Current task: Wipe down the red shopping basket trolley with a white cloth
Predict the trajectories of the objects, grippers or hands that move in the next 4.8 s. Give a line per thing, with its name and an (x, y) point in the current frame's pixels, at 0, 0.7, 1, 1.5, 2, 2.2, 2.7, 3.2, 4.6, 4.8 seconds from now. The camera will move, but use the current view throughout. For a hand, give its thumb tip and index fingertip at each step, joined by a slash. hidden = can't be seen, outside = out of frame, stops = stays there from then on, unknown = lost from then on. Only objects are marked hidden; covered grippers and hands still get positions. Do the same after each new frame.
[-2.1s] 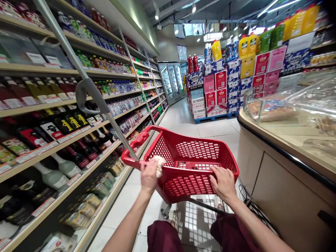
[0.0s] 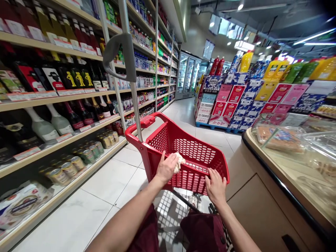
red shopping basket trolley: (181, 157) (180, 158) (180, 159) (179, 156) (180, 153) (179, 152) (177, 151) (174, 150) stops
white cloth: (178, 161) (163, 150) (161, 149) (161, 149) (183, 162) (176, 157) (216, 170) (216, 169) (212, 168) (216, 173)
left hand: (169, 160)/(174, 155) (163, 155)/(166, 150) (163, 154)/(166, 149) (164, 154)/(167, 148) (174, 160)/(179, 154) (169, 164)/(173, 153) (169, 165)/(171, 153) (173, 169)/(176, 155) stops
right hand: (208, 177)/(208, 169) (204, 178)/(205, 170) (205, 179)/(206, 171) (203, 177)/(203, 168) (189, 170)/(188, 160) (175, 165)/(176, 156) (210, 175)/(207, 166) (215, 179)/(211, 169) (213, 170)/(209, 165) (222, 170)/(217, 170)

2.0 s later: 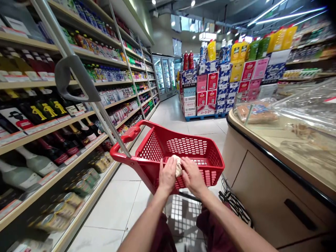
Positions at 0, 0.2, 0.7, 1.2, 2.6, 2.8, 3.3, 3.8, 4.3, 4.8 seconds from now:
red shopping basket trolley: (172, 157) (171, 156) (169, 156) (166, 155) (166, 156) (165, 155) (168, 157) stops
white cloth: (177, 165) (169, 162) (211, 162) (211, 161) (206, 162) (211, 165) (208, 165) (207, 161) (184, 161) (201, 162)
left hand: (168, 166)/(172, 158) (165, 172)/(165, 159) (164, 173)/(164, 159) (170, 175)/(169, 160) stops
right hand: (185, 171)/(182, 161) (170, 170)/(169, 161) (207, 168)/(201, 161) (212, 172)/(207, 162) (207, 163)/(203, 159) (215, 160)/(212, 161) (210, 173)/(207, 161) (206, 170)/(201, 160) (195, 168)/(188, 160) (207, 169)/(201, 160)

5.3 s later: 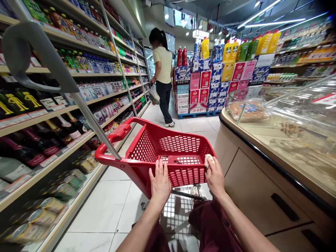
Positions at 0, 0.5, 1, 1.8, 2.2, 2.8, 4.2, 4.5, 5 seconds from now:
white cloth: (208, 160) (211, 157) (215, 162) (213, 161) (212, 161) (189, 161) (177, 161) (184, 161) (179, 161)
right hand: (203, 168)/(199, 158) (218, 161)/(218, 154) (213, 169)/(209, 162) (209, 170)/(202, 159) (209, 173)/(201, 160) (198, 173)/(189, 162) (189, 173)/(182, 164) (190, 172)/(182, 163) (193, 174)/(184, 164)

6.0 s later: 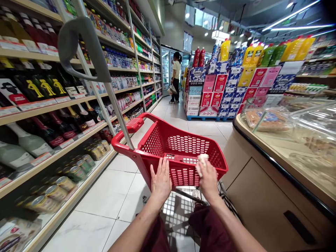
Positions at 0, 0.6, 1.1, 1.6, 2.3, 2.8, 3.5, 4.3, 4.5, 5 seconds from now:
red shopping basket trolley: (173, 154) (174, 161) (168, 162) (167, 167) (175, 163) (176, 163) (176, 158) (176, 156) stops
white cloth: (202, 162) (160, 157) (117, 134) (113, 142) (139, 165) (146, 179) (159, 170) (181, 162) (169, 160) (198, 162)
left hand: (169, 176)/(169, 160) (124, 162)/(130, 148) (118, 164)/(124, 148) (117, 165)/(124, 149) (118, 166)/(124, 148) (118, 165)/(124, 148) (153, 175)/(153, 170) (149, 167)/(153, 152) (156, 169)/(160, 155) (164, 172)/(166, 156)
right hand: (205, 174)/(198, 162) (161, 167)/(153, 160) (128, 142)/(113, 138) (127, 142)/(109, 141) (139, 175)/(131, 173) (144, 184)/(136, 181) (162, 170)/(158, 162) (181, 169)/(175, 156) (180, 169)/(173, 158) (204, 172)/(198, 162)

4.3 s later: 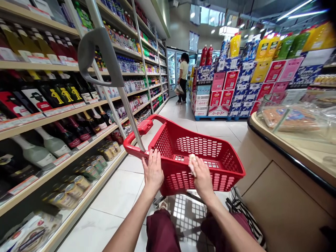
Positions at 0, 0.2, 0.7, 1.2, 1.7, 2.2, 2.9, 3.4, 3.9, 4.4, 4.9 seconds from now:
white cloth: (192, 162) (180, 160) (210, 163) (227, 165) (233, 167) (209, 164) (216, 164) (231, 165) (232, 166) (197, 163) (176, 158)
left hand: (159, 167)/(162, 152) (166, 170)/(169, 155) (174, 173)/(176, 156) (179, 174)/(181, 157) (179, 174)/(181, 158) (180, 174)/(181, 157) (182, 175)/(181, 157) (181, 175)/(182, 158) (181, 174)/(182, 159) (181, 175)/(181, 159) (168, 170)/(168, 155)
right hand: (192, 170)/(185, 157) (191, 170)/(183, 158) (217, 174)/(210, 163) (228, 177)/(221, 163) (240, 174)/(232, 164) (219, 174)/(212, 165) (231, 175)/(222, 165) (232, 177)/(223, 164) (229, 177)/(221, 163) (207, 174)/(198, 162) (185, 171)/(177, 162)

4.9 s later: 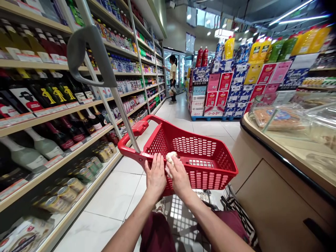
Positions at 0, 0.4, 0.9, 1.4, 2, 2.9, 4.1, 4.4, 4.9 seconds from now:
red shopping basket trolley: (181, 157) (180, 156) (180, 155) (179, 155) (179, 155) (160, 155) (157, 148) (156, 150) (153, 152)
white cloth: (171, 159) (178, 161) (193, 163) (223, 166) (213, 164) (180, 155) (180, 147) (183, 102) (184, 128)
left hand: (162, 171)/(163, 156) (162, 174)/(163, 157) (176, 175)/(175, 159) (186, 178)/(186, 162) (188, 177)/(188, 161) (179, 175)/(176, 159) (168, 157)/(174, 154) (176, 155)/(179, 158) (178, 154)/(180, 155)
right hand: (179, 172)/(171, 163) (186, 173)/(177, 162) (205, 175)/(196, 165) (227, 179)/(217, 166) (221, 179)/(212, 165) (190, 165)/(181, 155) (180, 156)/(178, 143) (186, 127)/(175, 119) (191, 133)/(180, 130)

